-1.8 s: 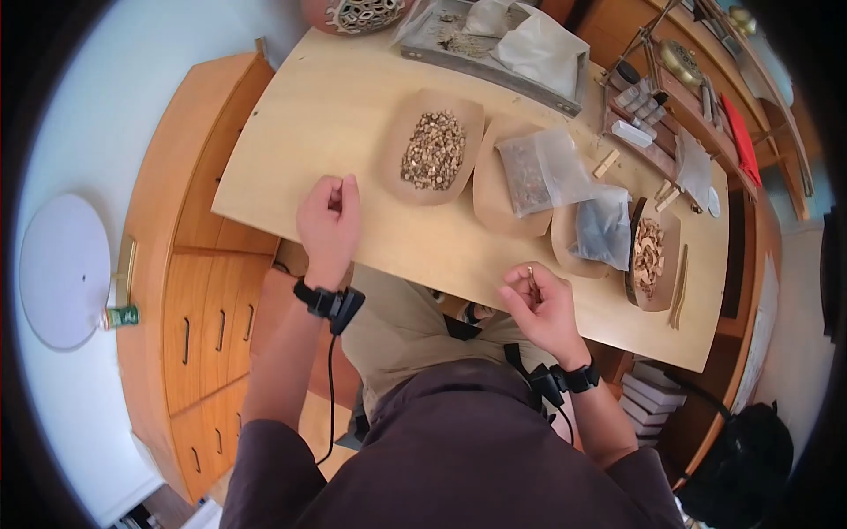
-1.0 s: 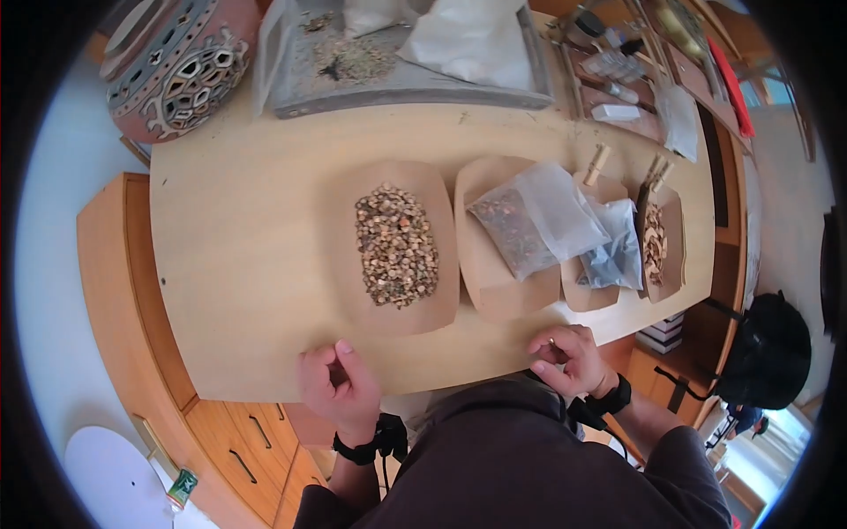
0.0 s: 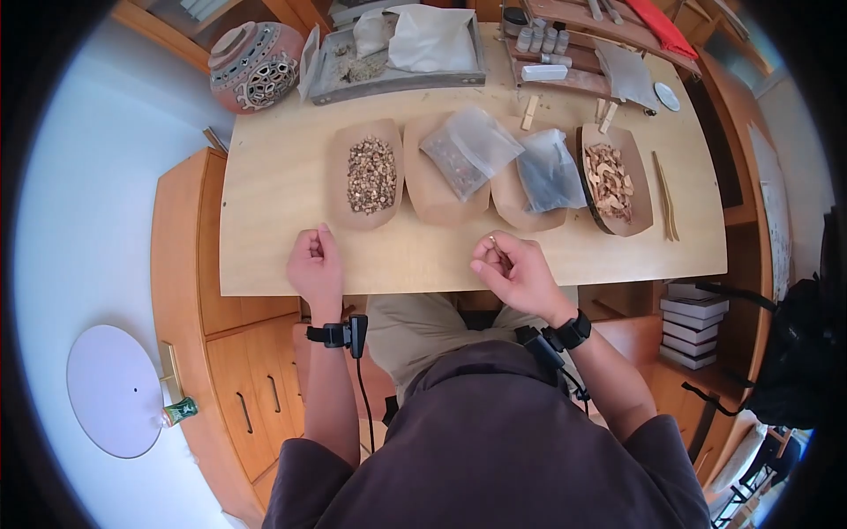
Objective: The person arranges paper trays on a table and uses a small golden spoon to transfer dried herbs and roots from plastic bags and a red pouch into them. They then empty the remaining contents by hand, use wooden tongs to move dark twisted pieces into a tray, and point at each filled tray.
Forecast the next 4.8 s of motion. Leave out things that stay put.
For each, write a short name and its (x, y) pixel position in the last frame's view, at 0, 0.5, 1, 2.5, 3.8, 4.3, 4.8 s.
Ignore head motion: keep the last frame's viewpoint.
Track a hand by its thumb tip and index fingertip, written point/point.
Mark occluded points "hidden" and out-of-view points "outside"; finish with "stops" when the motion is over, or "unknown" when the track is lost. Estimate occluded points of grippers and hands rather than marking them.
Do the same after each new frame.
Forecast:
paper tray of diced root pieces: (369, 175) (369, 175) (369, 175) (369, 198) stops
left hand: (323, 226)/(326, 244) (326, 224)/(327, 241) (330, 221)/(328, 214) (357, 244)/(351, 230) (357, 237)/(356, 227) (346, 244)/(351, 229) (352, 247)/(331, 227)

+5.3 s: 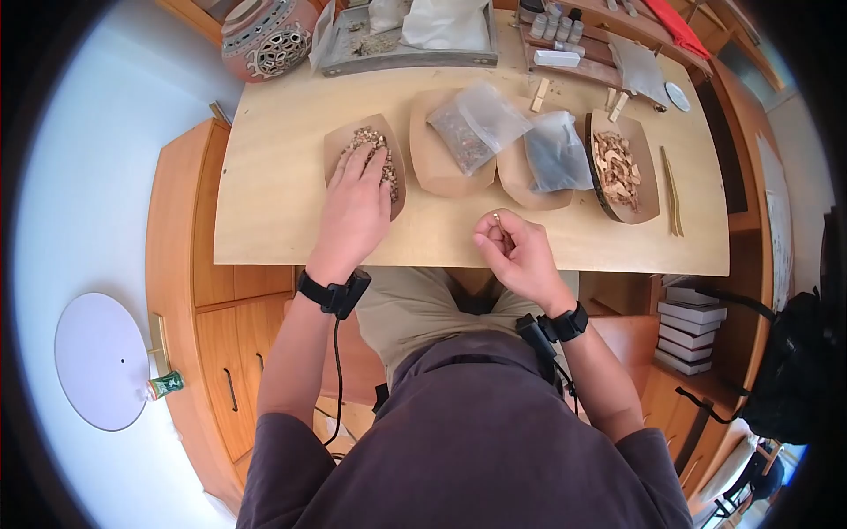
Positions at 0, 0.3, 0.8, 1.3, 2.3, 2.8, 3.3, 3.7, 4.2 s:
paper tray of diced root pieces: (367, 161) (366, 166) (371, 167) (371, 169) (375, 172) (376, 179) (374, 180) (413, 209) (621, 166)
small golden spoon: (502, 227) (500, 228) (497, 226) (498, 227) (498, 230) (499, 230) (498, 226) (477, 253) (672, 224)
left hand: (384, 183)/(380, 151) (388, 171)/(374, 136) (394, 171)/(374, 131) (395, 177)/(378, 134) (414, 238)/(398, 195) (359, 222)/(321, 190) (355, 229)/(340, 207) (382, 271)/(366, 230) (408, 240)/(414, 220)
right hand: (480, 238)/(484, 237) (479, 241)/(483, 237) (480, 241)/(485, 239) (478, 241)/(482, 239) (477, 242)/(481, 238) (477, 240)/(482, 238) (482, 231)/(491, 246) (455, 252)/(480, 276) (659, 217)/(645, 237)

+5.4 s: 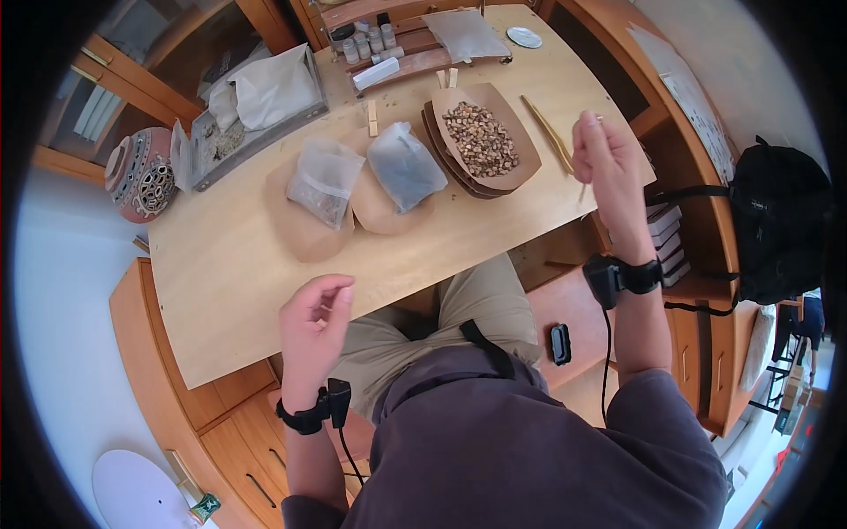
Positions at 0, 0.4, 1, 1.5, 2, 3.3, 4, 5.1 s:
small golden spoon: (590, 156) (549, 162) (567, 149) (566, 112) (508, 110) (538, 160) (558, 152) (517, 116)
left hand: (345, 291)/(348, 283) (370, 295)/(372, 285) (311, 295)/(308, 299) (304, 323)/(278, 299) (303, 324)/(282, 292) (413, 270)/(404, 257) (481, 204)/(483, 195) unknown
right hand: (579, 120)/(570, 152) (530, 158)/(548, 175) (551, 139)/(563, 166) (571, 86)/(554, 101) (503, 101)/(493, 112) (542, 159)/(524, 160) (570, 153)/(552, 151) (530, 116)/(514, 115)

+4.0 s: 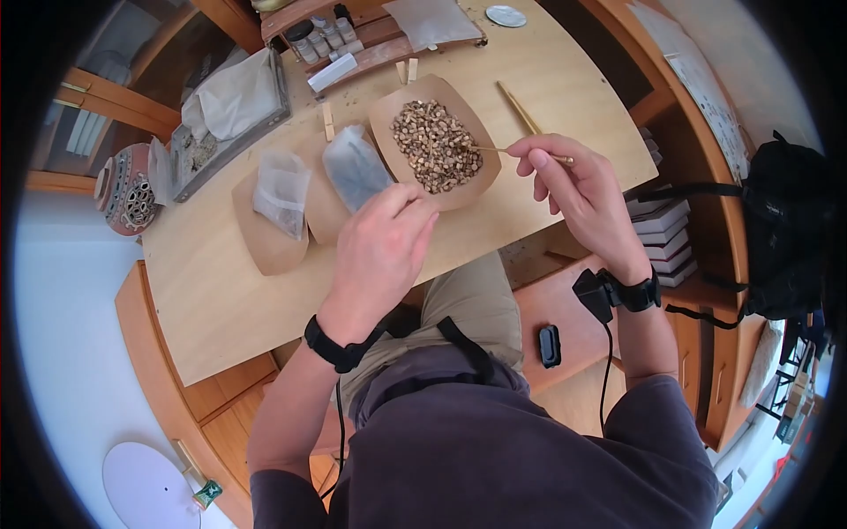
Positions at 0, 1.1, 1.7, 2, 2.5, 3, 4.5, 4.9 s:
paper tray of diced root pieces: (435, 144) (435, 144) (435, 144) (435, 144) (435, 144) (435, 144) (441, 123) (456, 97)
paper tray of pale root slices: hidden hidden hidden hidden hidden hidden (445, 128) (462, 102)
small golden spoon: (519, 153) (467, 113) (488, 138) (493, 143) (557, 129) (534, 136) (523, 130) (542, 110)
right hand: (532, 156)/(513, 152) (481, 112)/(466, 112) (508, 136)/(492, 140) (513, 143)/(497, 146) (609, 110)/(574, 134) (501, 138)/(513, 146) (491, 119)/(495, 134) (512, 99)/(511, 112)

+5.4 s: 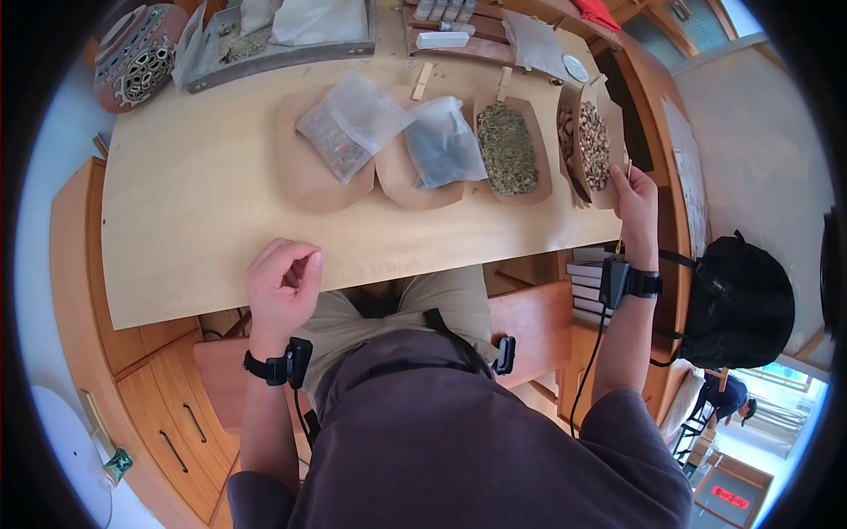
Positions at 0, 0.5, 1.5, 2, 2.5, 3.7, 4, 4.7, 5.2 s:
paper tray of diced root pieces: (593, 144) (584, 166) (576, 163) (563, 159) (563, 161) (586, 163) stops
paper tray of pale root slices: (570, 140) (568, 163) hidden hidden hidden hidden hidden hidden hidden
small golden spoon: (629, 179) (623, 193) (617, 191) hidden hidden hidden hidden hidden hidden
left hand: (315, 252)/(315, 255) (317, 251)/(315, 254) (486, 263)/(483, 255) (494, 220)/(479, 208) (506, 192)/(488, 206) (496, 204)/(482, 219) stops
right hand: (613, 164)/(605, 170) (609, 184)/(604, 190) (605, 183)/(606, 181) (591, 185)/(587, 184) (593, 182)/(592, 182) (512, 175)/(491, 167) (509, 142)/(490, 139) (525, 130)/(508, 128) (507, 135)/(487, 127)

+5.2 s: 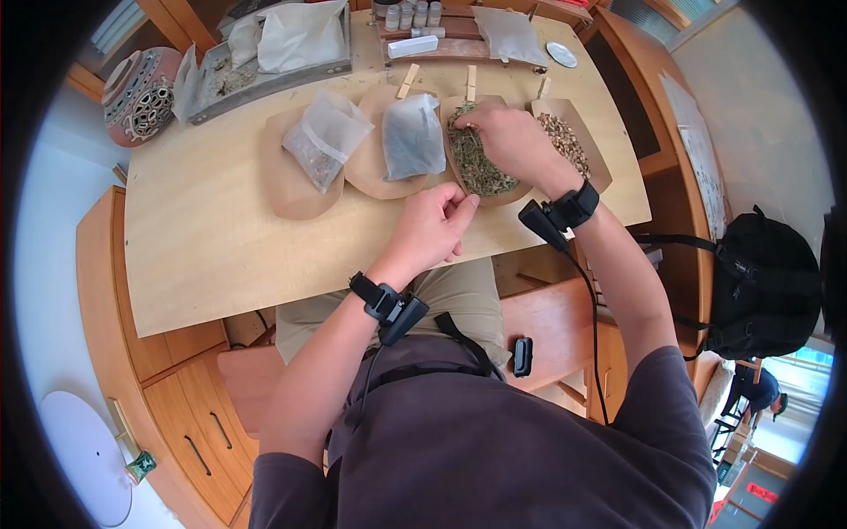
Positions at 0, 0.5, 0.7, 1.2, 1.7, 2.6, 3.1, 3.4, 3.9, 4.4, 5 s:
paper tray of diced root pieces: (564, 143) (564, 143) (564, 143) (564, 143) (560, 150) (508, 138) (494, 147) (499, 147) (513, 143) stops
paper tray of pale root slices: hidden hidden hidden (551, 152) (546, 152) (484, 140) (477, 149) (482, 148) hidden hidden hidden
small golden spoon: hidden hidden hidden hidden hidden (567, 134) (555, 144) (562, 159) (572, 186) (581, 216) (434, 185)
left hand: (477, 199)/(466, 219) (477, 200)/(465, 220) (477, 201)/(465, 219) (475, 198)/(466, 218) (474, 198)/(466, 218) (474, 197)/(462, 202) (478, 206)/(462, 201) (479, 205)/(455, 180) (496, 192)/(473, 173) (360, 233)/(359, 220) (296, 221)/(291, 212)
right hand: (485, 128)/(466, 124) (513, 130)/(492, 125) (514, 143)/(494, 138) (596, 126)/(601, 119) (589, 150)/(592, 156) (543, 140)/(544, 144) (534, 135)/(532, 138) (544, 136)/(532, 150) (554, 146)/(541, 151) (554, 206)/(549, 210) (415, 180)/(428, 201)

